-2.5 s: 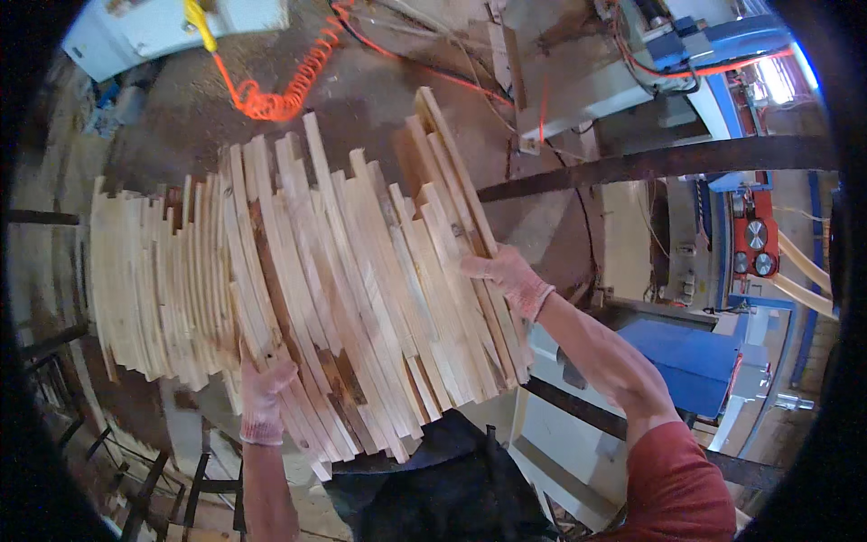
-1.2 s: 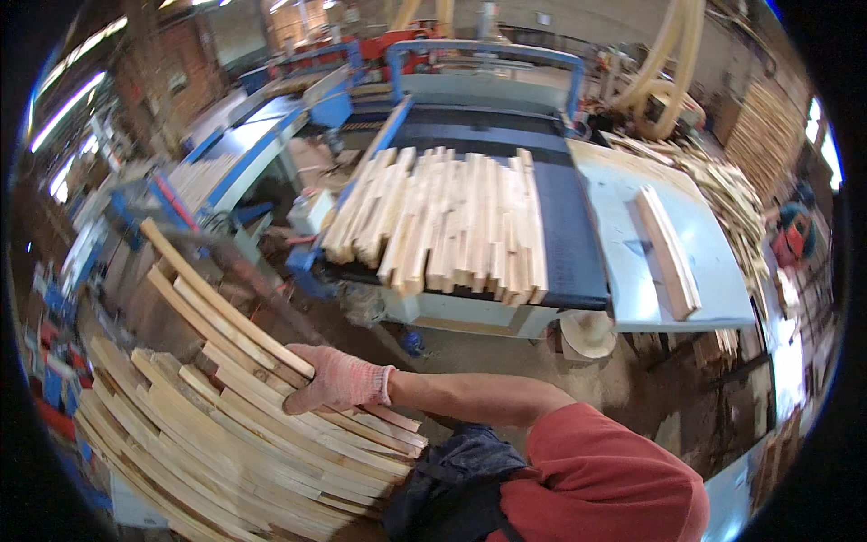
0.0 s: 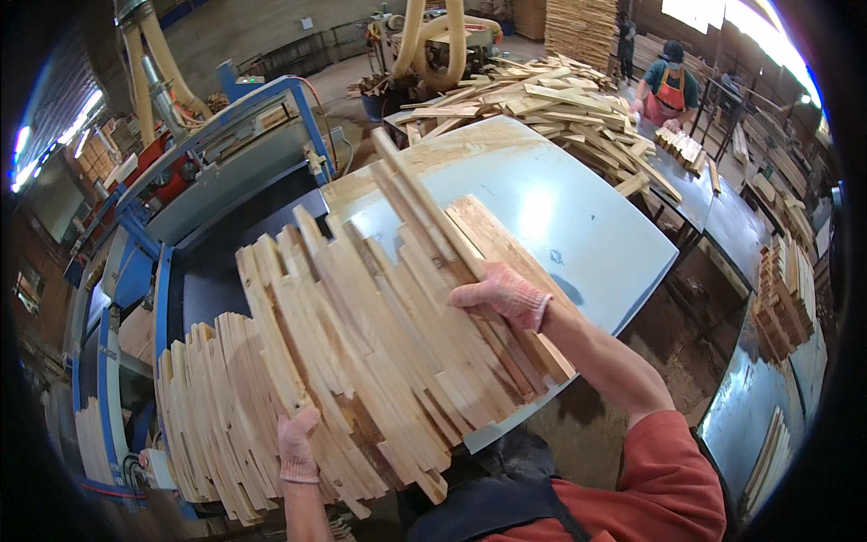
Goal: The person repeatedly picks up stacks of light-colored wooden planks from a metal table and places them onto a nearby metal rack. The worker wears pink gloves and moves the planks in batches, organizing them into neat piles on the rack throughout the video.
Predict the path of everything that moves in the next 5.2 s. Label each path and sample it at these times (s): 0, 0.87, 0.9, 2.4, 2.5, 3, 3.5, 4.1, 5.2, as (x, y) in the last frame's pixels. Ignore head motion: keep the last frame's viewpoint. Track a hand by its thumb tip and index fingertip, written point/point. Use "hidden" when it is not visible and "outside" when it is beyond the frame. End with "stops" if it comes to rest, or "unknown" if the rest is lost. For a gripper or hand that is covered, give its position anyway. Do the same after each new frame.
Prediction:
wide bundle of light wooden strips: (390, 339) (341, 392) (345, 392) (379, 349) (377, 349) (348, 362) (280, 233) stops
left hand: (308, 414)/(300, 394) (251, 416)/(255, 402) (252, 417)/(256, 402) (409, 378)/(383, 350) (406, 379)/(381, 351) (405, 382)/(378, 351) (269, 453)/(240, 434) (168, 471)/(144, 467) (364, 476)/(353, 447)
right hand: (454, 300)/(455, 286) (411, 357)/(409, 352) (414, 354)/(411, 349) (409, 326)/(418, 277) (386, 342)/(388, 298) (411, 320)/(407, 285) (400, 323)/(386, 290) (375, 348)/(397, 304) (506, 382)/(523, 349)

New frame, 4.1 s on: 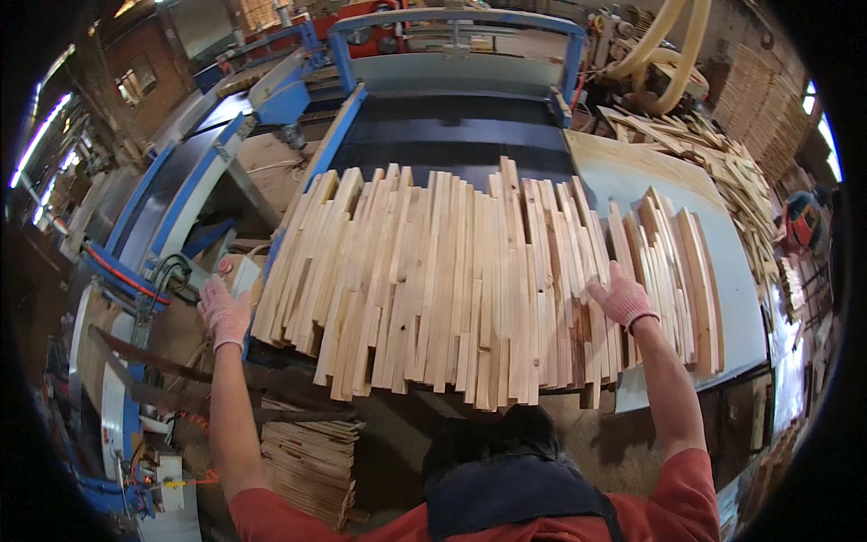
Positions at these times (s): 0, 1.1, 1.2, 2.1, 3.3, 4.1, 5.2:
bunch of broad wooden planks: (696, 287) (696, 287) (696, 287) (699, 302) (687, 200) (696, 198) (696, 198)
small bundle of wooden strips: (650, 282) (650, 282) (650, 282) (657, 315) (659, 294) (670, 293) (670, 308)
left hand: (243, 294)/(211, 276) (523, 399)/(527, 366) (560, 389)/(556, 350) (624, 349)/(610, 313) (638, 351)/(612, 321) (654, 341)/(624, 315) (621, 328)/(615, 314)
right hand: (592, 286)/(619, 262) (674, 367)/(695, 348) (688, 374)/(717, 355) (701, 362)/(722, 334) (724, 234)/(724, 223) (692, 290)/(698, 264) (686, 295)/(670, 296)

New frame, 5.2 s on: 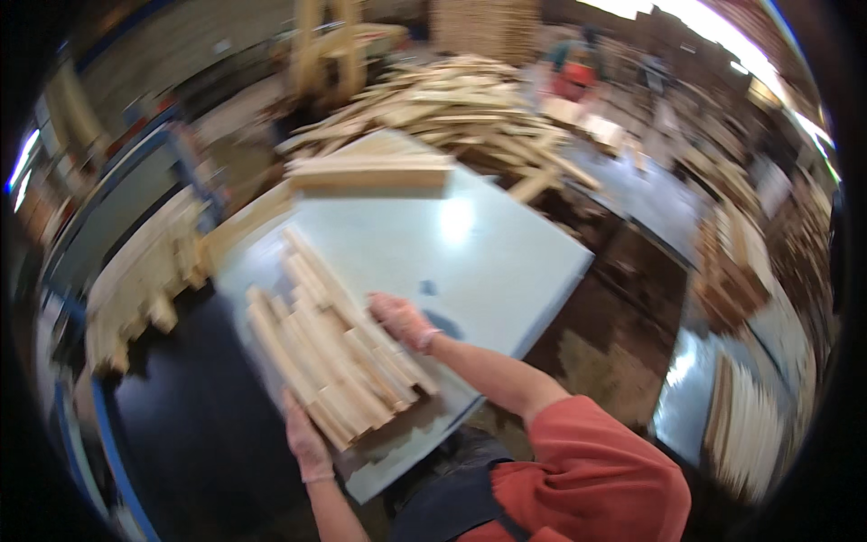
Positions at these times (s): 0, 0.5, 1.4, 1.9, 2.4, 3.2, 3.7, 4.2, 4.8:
small bundle of wooden strips: (336, 341) (340, 344) (284, 345) (153, 436) (128, 454) (127, 464) stops
left hand: (291, 401)/(295, 382) (304, 403)/(296, 378) (292, 376)/(255, 364) (165, 463)/(139, 445) outside outside outside outside outside
right hand: (371, 298)/(366, 307) (349, 299)/(357, 305) (315, 326)/(329, 325) (162, 432)/(178, 422) (131, 426)/(136, 424) outside outside outside outside

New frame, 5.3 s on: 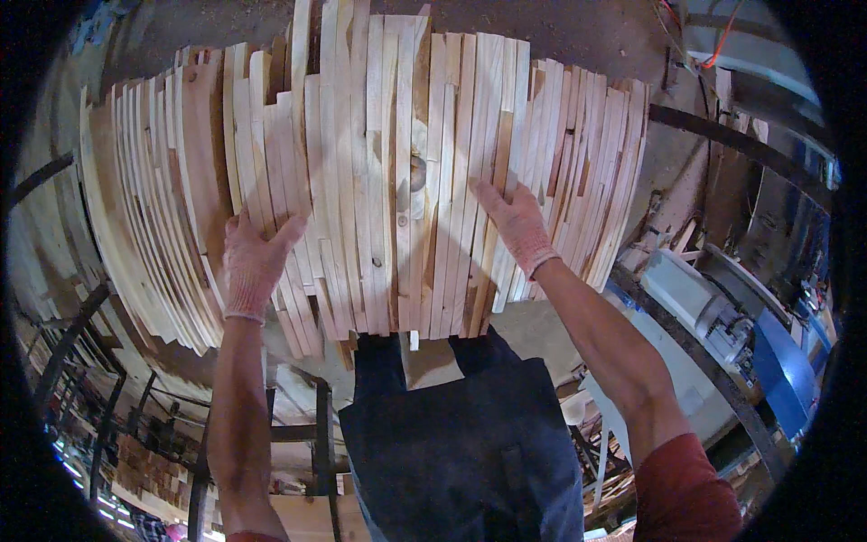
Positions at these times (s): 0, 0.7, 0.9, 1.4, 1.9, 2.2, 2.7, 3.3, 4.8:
bundle of wooden strips with a knotted plank: (379, 190) (371, 185) (356, 210) (266, 384) outside hidden (719, 531) (692, 478) (735, 425)
left hand: (296, 220)/(248, 204) (259, 251)/(263, 225) (262, 285)/(252, 246) outside/(218, 523) outside unknown
right hand: (472, 191)/(481, 187) (476, 174)/(473, 196) (488, 174)/(469, 196) (531, 291)/(474, 300) outside/(668, 527) unknown

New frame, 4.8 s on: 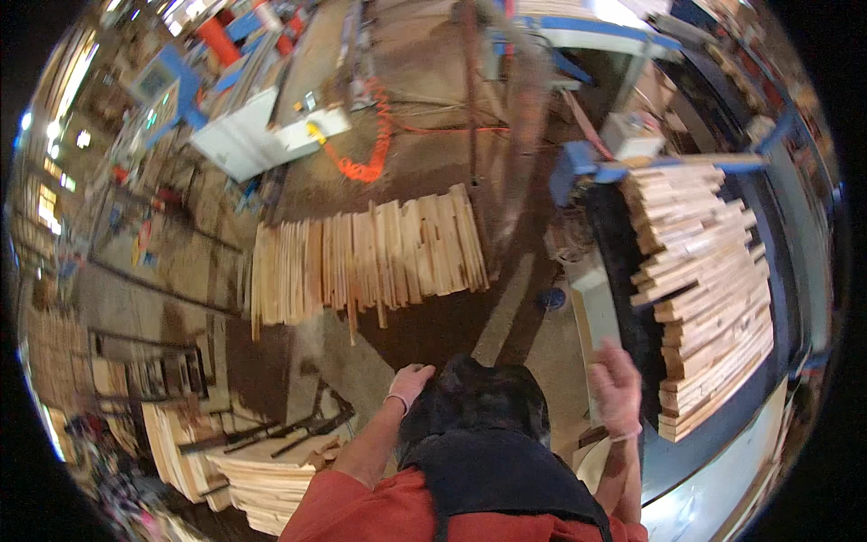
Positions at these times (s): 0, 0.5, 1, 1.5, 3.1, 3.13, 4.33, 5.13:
bundle of pale and reddish wooden strips: (332, 264) (332, 264) (332, 264) (332, 264) (327, 276) (328, 276) (311, 259) (303, 234)
left hand: (434, 370)/(429, 371) (349, 390)/(352, 399) (318, 394)/(326, 404) (268, 352)/(275, 362) (289, 278)/(284, 281) (288, 277)/(284, 280) (271, 262)/(263, 254) (216, 259)/(212, 221)
right hand: (602, 366)/(612, 340) (457, 362)/(466, 360) (432, 332)/(434, 331) (329, 271)/(331, 273) (316, 272)/(328, 275) (318, 272)/(330, 276) (315, 250)/(323, 260) (303, 243)/(299, 236)

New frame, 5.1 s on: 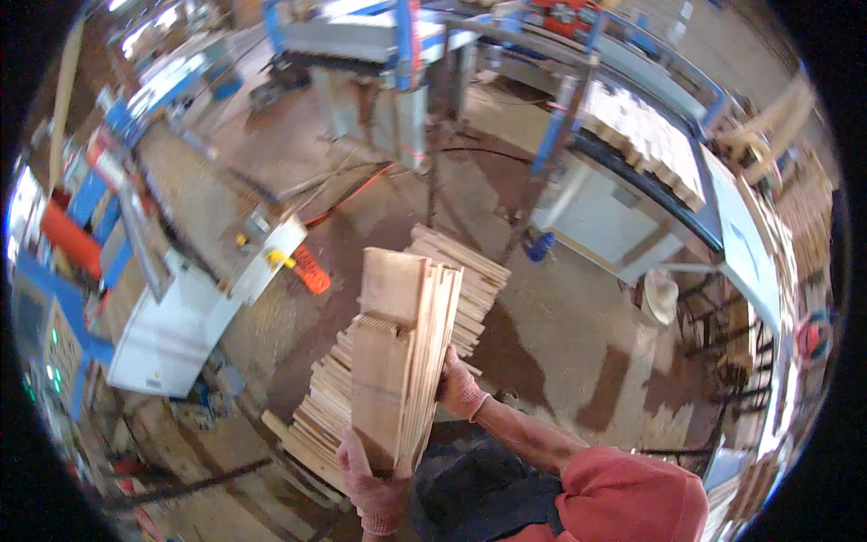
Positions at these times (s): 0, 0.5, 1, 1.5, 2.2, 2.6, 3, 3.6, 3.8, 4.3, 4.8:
bundle of pale and reddish wooden strips: (404, 355) (572, 264) (679, 271) (743, 227) (731, 215) (718, 202) (710, 192) (710, 189) (711, 195) (708, 195) (703, 178)
left hand: (407, 458)/(348, 430) (571, 335)/(540, 277) (657, 298)/(651, 248) (721, 239)/(711, 202) (728, 207)/(715, 199) (712, 192)/(697, 187) (708, 191)/(701, 174) (717, 216)/(715, 199) (714, 215)/(714, 198) (714, 215)/(714, 199) (667, 153)/(659, 127)
right hand: (450, 343)/(419, 353) (627, 288)/(599, 293) (694, 309)/(683, 309) (752, 276)/(742, 279) (744, 222)/(739, 240) (729, 202)/(728, 219) (718, 192)/(715, 202) (731, 210)/(730, 219) (735, 210)/(735, 217) (717, 202)/(713, 207) (734, 216)/(736, 207)

